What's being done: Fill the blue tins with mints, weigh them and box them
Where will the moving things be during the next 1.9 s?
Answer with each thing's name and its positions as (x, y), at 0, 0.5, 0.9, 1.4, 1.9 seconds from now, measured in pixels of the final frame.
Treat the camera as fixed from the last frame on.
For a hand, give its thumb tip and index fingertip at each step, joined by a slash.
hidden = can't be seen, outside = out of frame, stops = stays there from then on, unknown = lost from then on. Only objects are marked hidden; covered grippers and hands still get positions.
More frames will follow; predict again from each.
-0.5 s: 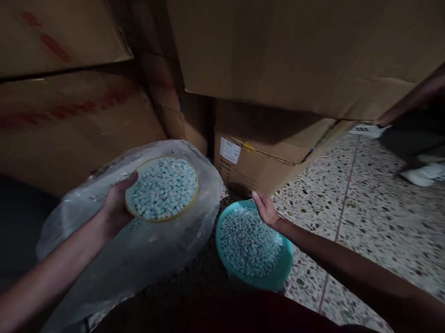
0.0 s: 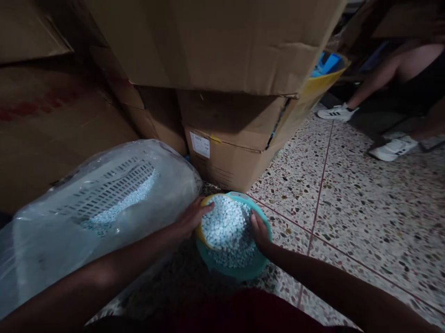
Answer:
yellow plastic bowl: (220, 222) (226, 207) (224, 205) (227, 206) (229, 208)
left hand: (214, 204)/(212, 200) (231, 218)/(222, 197) (228, 217)/(220, 193) (230, 219)/(224, 193) (232, 222)/(227, 195)
right hand: (252, 216)/(249, 210) (244, 225)/(251, 212) (241, 227)/(252, 212) (239, 230)/(250, 213) (239, 233)/(251, 214)

